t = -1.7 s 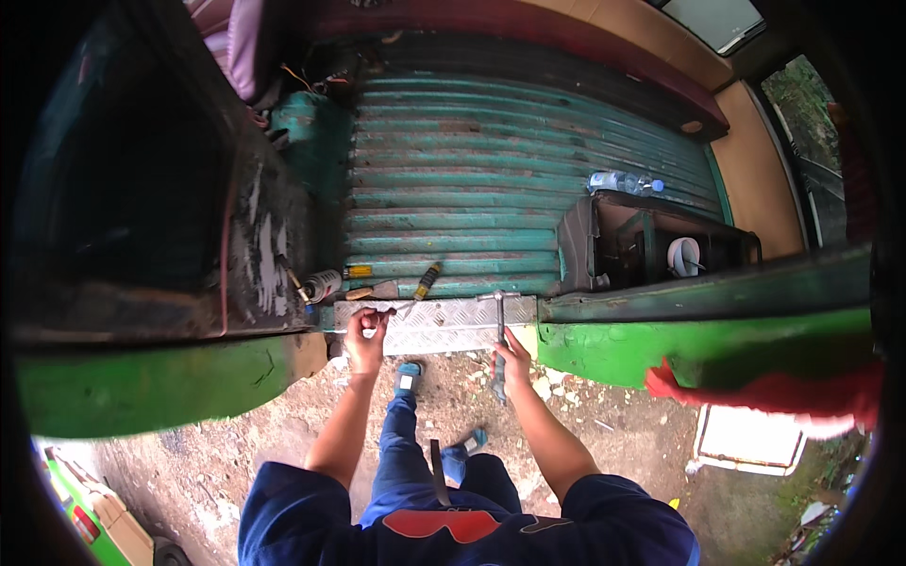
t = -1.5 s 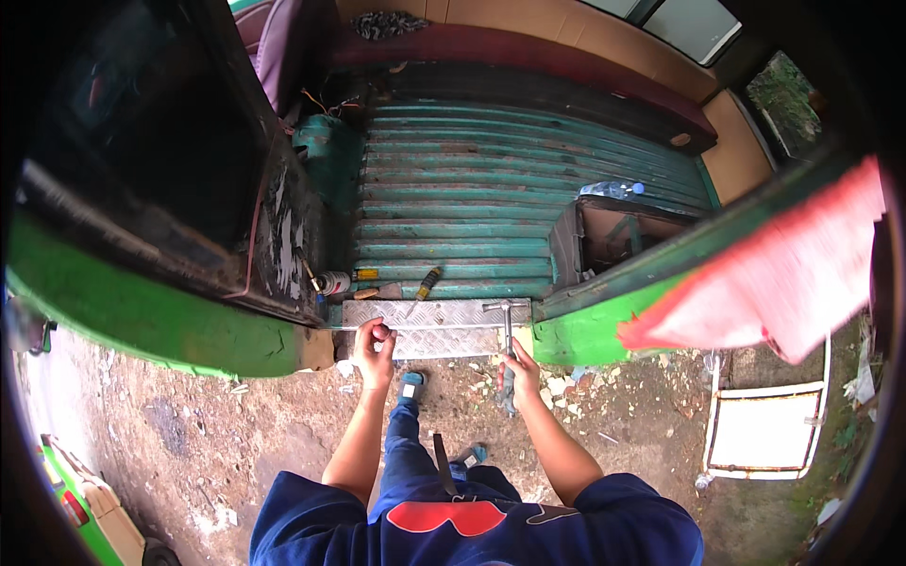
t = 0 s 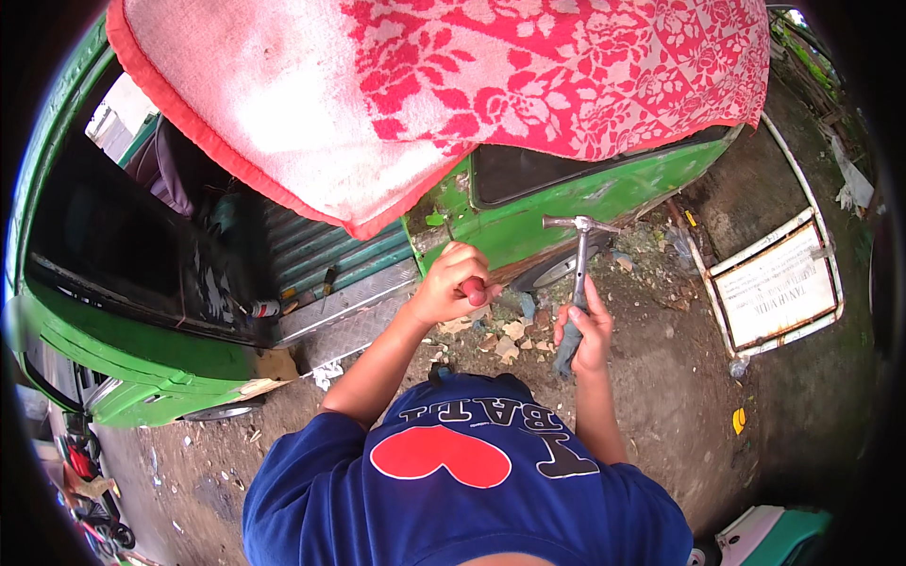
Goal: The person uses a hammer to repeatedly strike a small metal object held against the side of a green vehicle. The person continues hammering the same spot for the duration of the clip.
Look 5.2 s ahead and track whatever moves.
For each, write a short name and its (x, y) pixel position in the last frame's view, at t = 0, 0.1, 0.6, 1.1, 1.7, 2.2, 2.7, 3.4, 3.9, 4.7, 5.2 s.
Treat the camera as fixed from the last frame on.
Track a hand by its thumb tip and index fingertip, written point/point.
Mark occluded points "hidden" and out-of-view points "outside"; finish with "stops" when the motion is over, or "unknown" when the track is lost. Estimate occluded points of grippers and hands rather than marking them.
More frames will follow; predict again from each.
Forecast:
metal hammer with grey grip: (580, 279) (579, 274) (578, 265) (578, 266) (576, 266) (583, 266) (602, 277) (603, 256) (622, 257) (626, 264) (632, 263)
red-handled screwdriver: (471, 287) (475, 288) (481, 287) (484, 277) (486, 276) (498, 243) (498, 224) (506, 208) (526, 254) (519, 221) (523, 215)
left hand: (498, 292)/(483, 284) (501, 291)/(484, 284) (507, 287)/(490, 282) (508, 277)/(489, 273) (508, 274)/(488, 270) (516, 236)/(497, 237) (514, 217)/(498, 219) (519, 211)/(505, 204) (536, 251)/(525, 245) (532, 222)/(520, 216) (528, 215)/(518, 208)
right hand: (572, 309)/(584, 271) (572, 304)/(581, 267) (575, 296)/(581, 259) (575, 298)/(579, 261) (573, 298)/(576, 261) (580, 301)/(587, 263) (596, 311)/(607, 278) (597, 285)/(606, 248) (618, 289)/(623, 253) (610, 303)/(619, 267) (611, 295)/(617, 262)

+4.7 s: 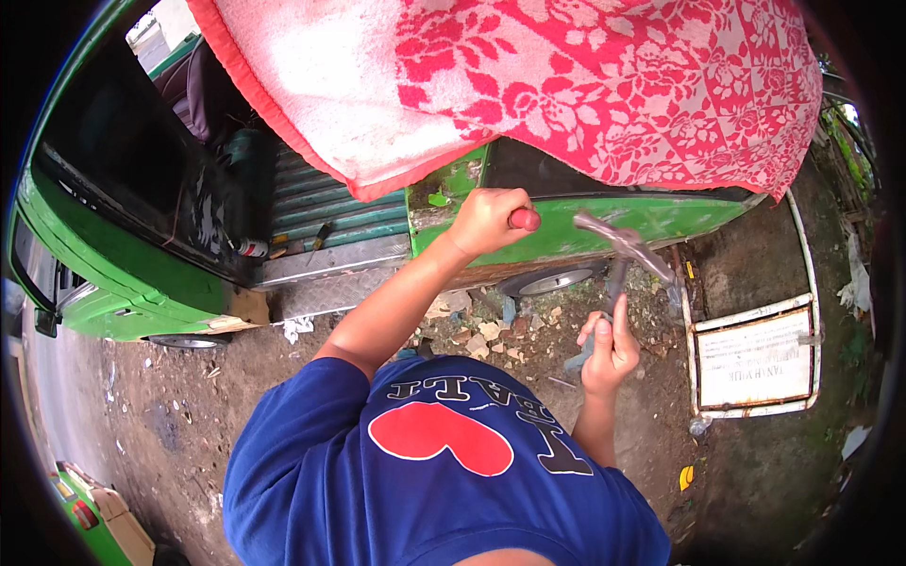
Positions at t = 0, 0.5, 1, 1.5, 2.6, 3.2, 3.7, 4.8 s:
metal hammer with grey grip: (616, 287) (622, 287) (584, 294) (607, 311) (613, 285) (615, 285) (616, 291) (614, 284)
red-handled screwdriver: (521, 218) (527, 213) (509, 222) (514, 258) (549, 221) (552, 242) (558, 227) (545, 244)
left hand: (534, 222)/(524, 213) (531, 215)/(523, 205) (521, 221)/(511, 213) (526, 258)/(516, 247) (549, 226)/(539, 218) (552, 246)/(539, 238) (550, 236)/(544, 228) (548, 248)/(533, 239)
right hand: (590, 321)/(608, 288) (593, 314)/(607, 283) (578, 321)/(590, 290) (589, 334)/(588, 312) (598, 313)/(612, 283) (606, 313)/(617, 286) (607, 313)/(615, 289) (609, 306)/(618, 281)

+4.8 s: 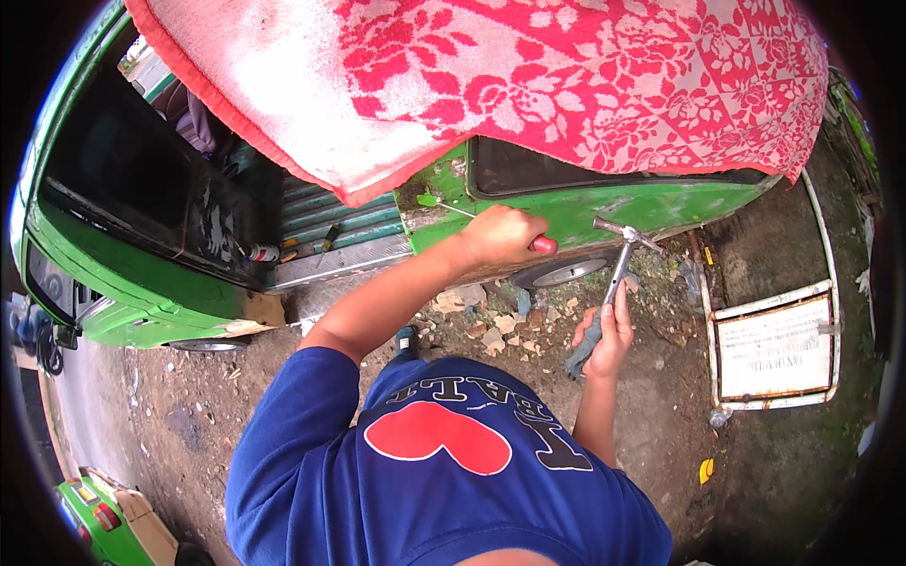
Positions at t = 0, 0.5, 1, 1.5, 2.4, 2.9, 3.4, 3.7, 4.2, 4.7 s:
metal hammer with grey grip: (614, 283) (610, 294) (596, 302) (599, 305) (626, 303) (613, 300) (587, 297) (602, 289) (597, 295) (596, 297)
right hand: (608, 307)/(619, 279) (603, 316)/(613, 289) (593, 324)/(606, 295) (594, 326)/(607, 299) (602, 324)/(614, 296) (590, 321)/(605, 293) (583, 319)/(594, 291) (594, 314)/(606, 286) (588, 319)/(601, 291) (586, 319)/(598, 292)

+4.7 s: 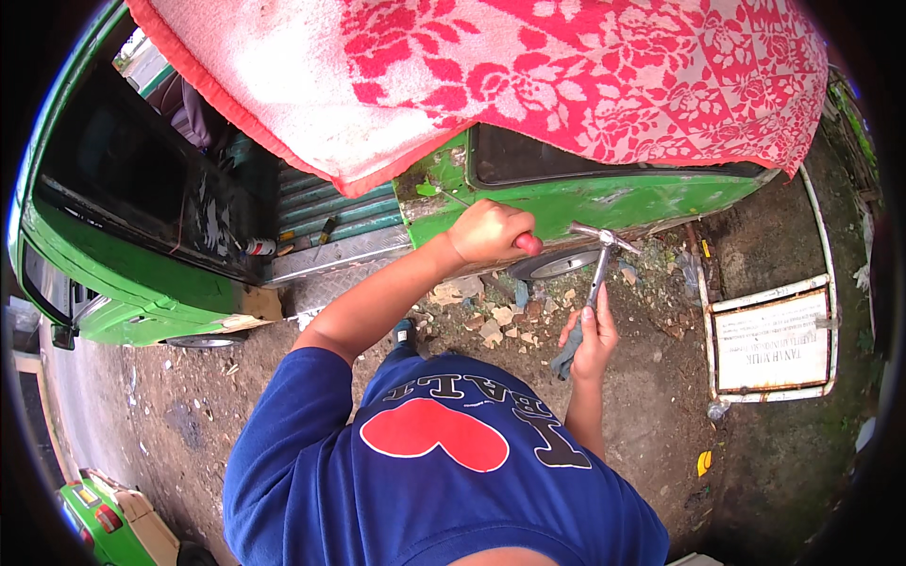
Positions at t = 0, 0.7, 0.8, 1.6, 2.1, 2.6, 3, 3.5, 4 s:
metal hammer with grey grip: (596, 287) (591, 300) (593, 296) (598, 299) (590, 305) (568, 299) (590, 300) (590, 295) (566, 293)
red-handled screwdriver: (525, 242) (522, 246) (525, 245) (538, 242) (550, 231) stops
left hand: (532, 245)/(517, 234) (524, 242)/(511, 235) (528, 245)/(515, 237) (537, 247)/(527, 236) (542, 240)/(535, 231) stops
right hand: (586, 309)/(598, 282) (585, 324)/(597, 294) (584, 322)/(595, 292) (590, 321)/(603, 293) (585, 318)/(594, 296) (569, 310)/(578, 288) (583, 312)/(591, 292) (588, 306)/(598, 286) (572, 307)/(580, 285)

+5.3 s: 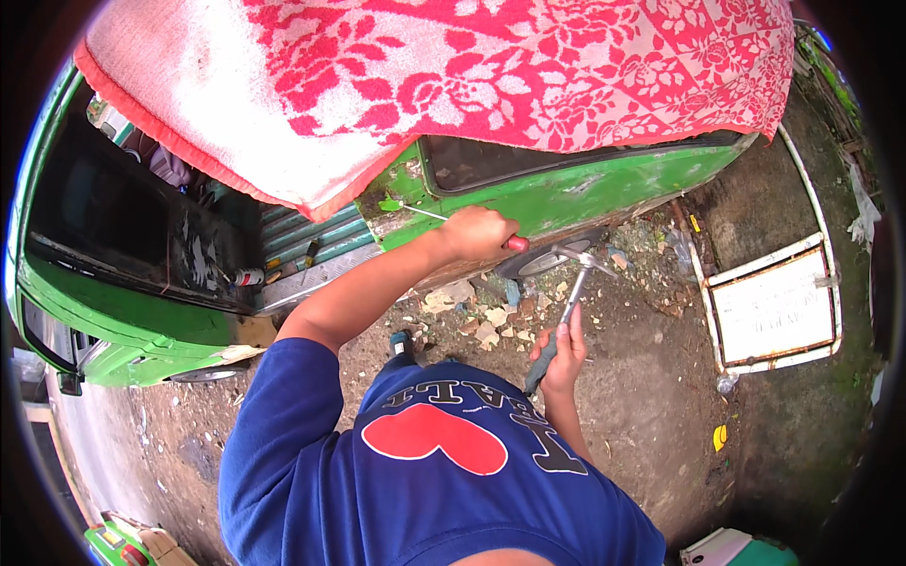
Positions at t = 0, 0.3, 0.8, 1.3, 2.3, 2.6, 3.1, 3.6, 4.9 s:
metal hammer with grey grip: (571, 306) (574, 302) (543, 303) (561, 293) (586, 286) (586, 283) (576, 288) (543, 290) (581, 290)
left hand: (514, 252)/(499, 241) (514, 251)/(498, 242) (507, 237)/(503, 230) (514, 242)/(501, 236) (512, 232)/(503, 225) stops
right hand: (559, 326)/(570, 301) (567, 321)/(577, 297) (549, 318)/(557, 293) (563, 309)/(572, 284) (569, 299)/(579, 277) (573, 295)/(583, 273) (571, 304)/(580, 279) (553, 302)/(561, 275) (564, 300)/(568, 277)

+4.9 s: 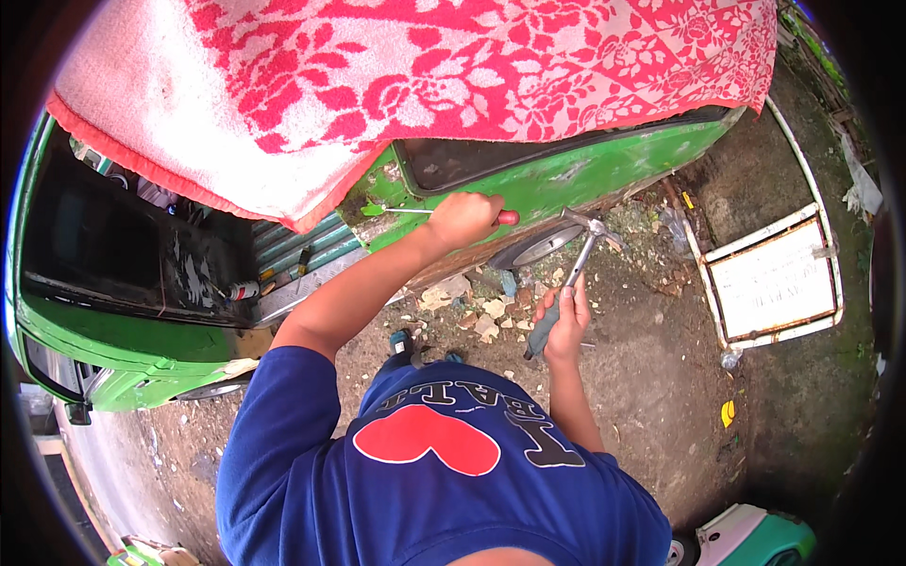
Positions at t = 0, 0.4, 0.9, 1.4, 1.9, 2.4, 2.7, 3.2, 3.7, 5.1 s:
metal hammer with grey grip: (573, 276) (541, 272) (560, 268) (564, 279) (556, 277) (554, 275) (555, 274) (543, 260) (574, 256) (576, 226)
red-handled screwdriver: (504, 216) (488, 208) (487, 234) (462, 253) (443, 255) (450, 246) (468, 227) (479, 208) (483, 210) (490, 181)
left hand: (500, 222)/(487, 214) (487, 216)/(475, 209) (485, 236)/(473, 229) (473, 252)/(456, 244) (453, 235)/(438, 243) (466, 245)/(444, 237) (471, 227)/(454, 222) (479, 216)/(470, 207) (483, 216)/(468, 210) (486, 188)/(477, 180)
right hand: (557, 287)/(559, 263) (542, 284)/(551, 257) (555, 281)/(566, 256) (557, 294)/(568, 268) (551, 293)/(557, 265) (549, 291)/(555, 264) (550, 291)/(557, 263) (555, 296)/(572, 258) (561, 290)/(579, 252) (556, 254)/(569, 218)

